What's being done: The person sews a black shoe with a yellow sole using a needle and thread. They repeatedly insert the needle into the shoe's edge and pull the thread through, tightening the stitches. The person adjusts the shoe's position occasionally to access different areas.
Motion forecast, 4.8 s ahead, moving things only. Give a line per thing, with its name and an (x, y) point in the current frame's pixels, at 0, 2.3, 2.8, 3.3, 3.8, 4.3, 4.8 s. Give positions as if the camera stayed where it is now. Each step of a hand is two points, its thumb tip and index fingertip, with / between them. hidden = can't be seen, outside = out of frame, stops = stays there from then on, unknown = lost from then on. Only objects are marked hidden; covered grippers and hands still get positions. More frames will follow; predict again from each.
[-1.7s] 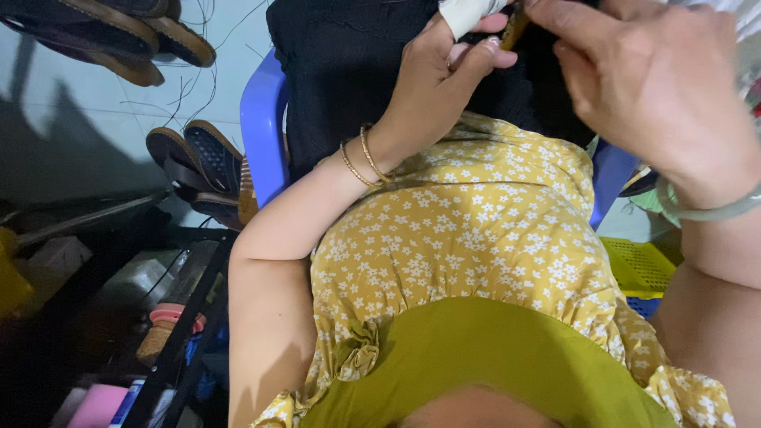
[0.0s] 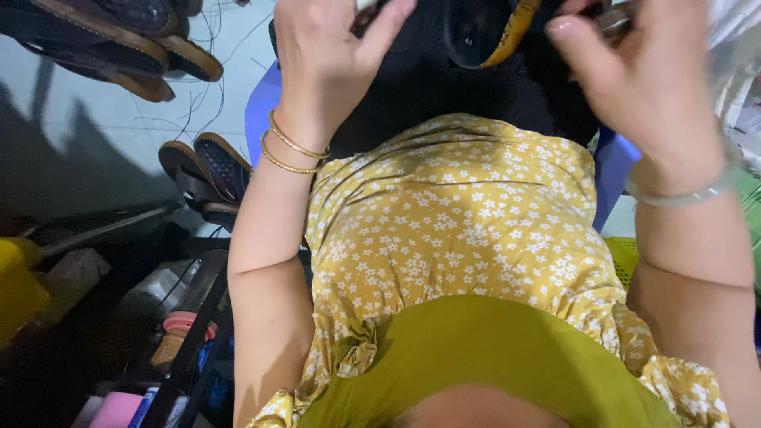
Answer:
black shoe with yellow sole: (490, 24) (490, 24) (485, 8) outside outside outside outside
sewing awl needle with handle: (609, 20) hidden hidden outside (562, 45) (518, 7) (599, 28)
thin black sewing thread: hidden (424, 16) (410, 3) outside hidden hidden hidden
left hand: outside/(354, 34) (200, 18)/(181, 1) (213, 394)/outside (347, 261)/(322, 249) (304, 26)/outside (471, 89)/(444, 1) (476, 76)/outside
right hand: (556, 21)/(574, 21) outside/(664, 17) unknown

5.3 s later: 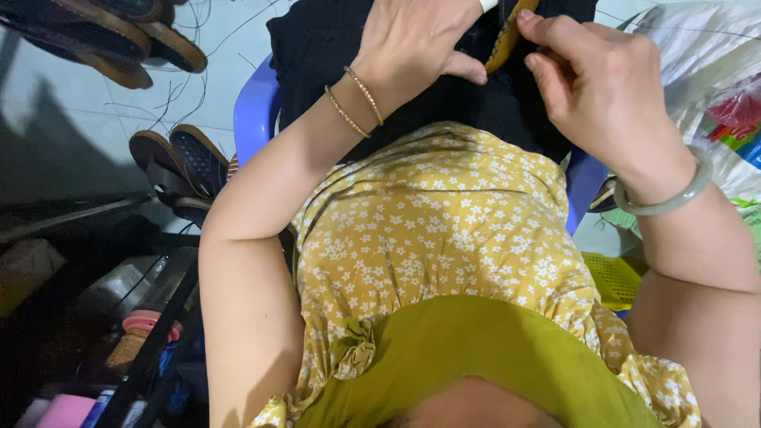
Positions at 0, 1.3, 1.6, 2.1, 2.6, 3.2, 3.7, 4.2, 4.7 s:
black shoe with yellow sole: (497, 21) (505, 40) stops
sewing awl needle with handle: hidden hidden hidden (626, 64) (627, 75) hidden hidden (595, 59) (543, 32)
thin black sewing thread: hidden hidden hidden (553, 58) (558, 70) (576, 39) (552, 55) hidden hidden
left hand: (482, 82)/(476, 8) (483, 48)/(487, 35) (393, 11)/(383, 16) outside/(352, 45) outside/(358, 44) outside/(338, 39) outside/(333, 37) unknown

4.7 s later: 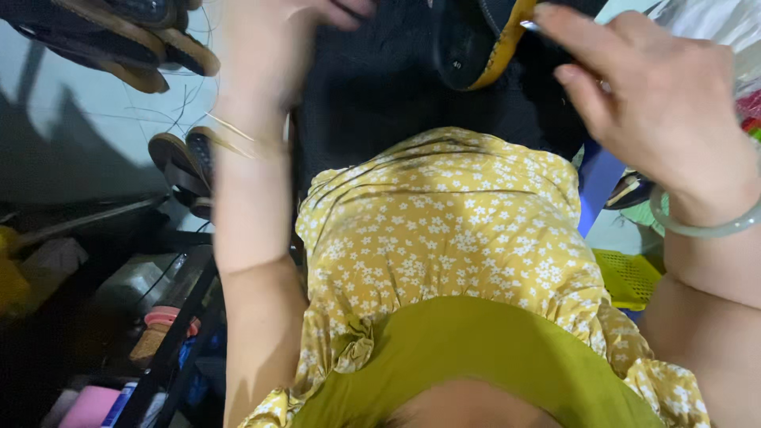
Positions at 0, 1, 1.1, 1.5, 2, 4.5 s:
black shoe with yellow sole: (482, 31) (507, 27) (490, 27) (479, 34) (501, 30) (501, 30)
sewing awl needle with handle: (535, 27) (533, 20) (533, 19) (536, 26) hidden (557, 29)
thin black sewing thread: hidden hidden hidden (464, 34) (564, 26) hidden
left hand: (334, 28)/(350, 27) (485, 61)/(494, 31) (456, 21)/(437, 43) (443, 25)/(429, 28) (469, 48)/(439, 33) (460, 43)/(436, 76)
right hand: (569, 72)/(552, 16) (537, 45)/(546, 32) (524, 47)/(542, 22) (521, 51)/(550, 11) (706, 101)/(721, 24) (581, 70)/(567, 15)

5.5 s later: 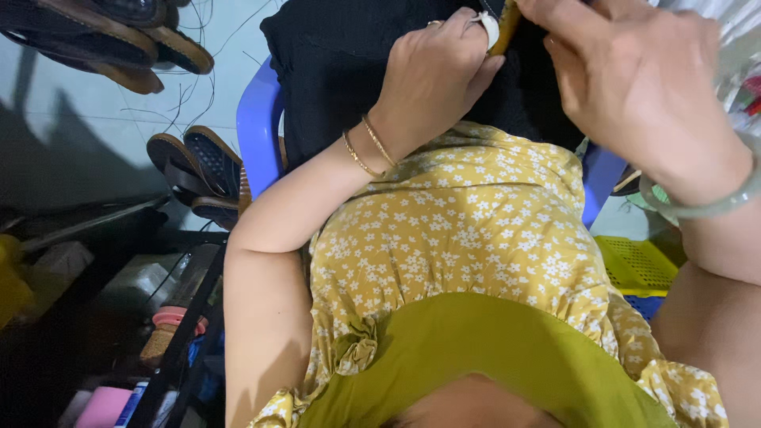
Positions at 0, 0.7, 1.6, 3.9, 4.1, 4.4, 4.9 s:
black shoe with yellow sole: (498, 17) (498, 19) (505, 29) (511, 29) (514, 32) (519, 23) (520, 35)
left hand: (497, 70)/(474, 55) (472, 96)/(468, 101) (410, 5)/(393, 13) (585, 131)/(570, 71) (579, 88)/(620, 30) (597, 106)/(587, 98) (503, 19)/(497, 7)
right hand: (555, 40)/(533, 6) (561, 52)/(566, 1) (656, 88)/(632, 95) unknown

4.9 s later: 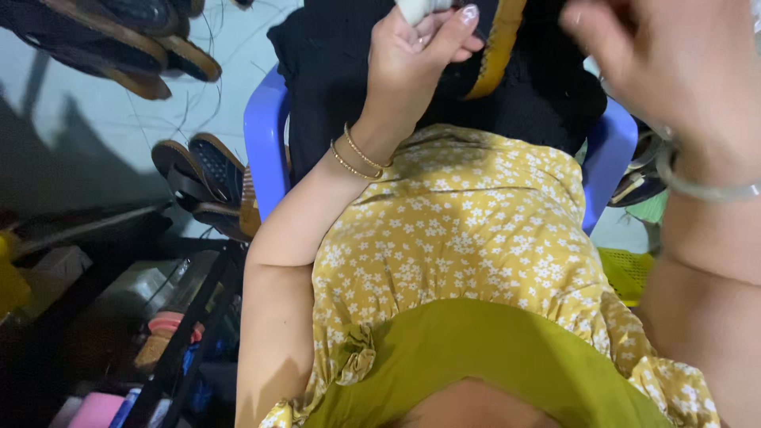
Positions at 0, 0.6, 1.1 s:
left hand: (471, 22)/(466, 10) (483, 23)/(481, 21) (486, 36)/(456, 66)
right hand: (574, 18)/(615, 29) (560, 60)/(531, 12) (537, 55)/(519, 28)

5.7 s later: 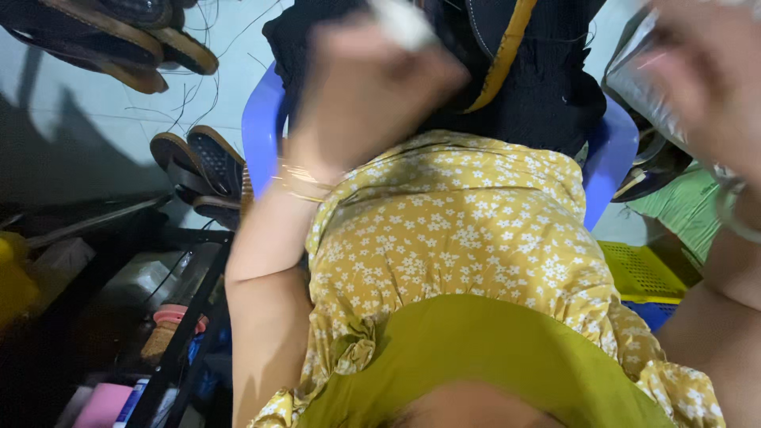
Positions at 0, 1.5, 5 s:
left hand: (389, 56)/(388, 75) (485, 79)/(463, 71) (266, 18)/outside
right hand: (658, 54)/(650, 24) (522, 57)/(520, 31) (674, 117)/(668, 85)

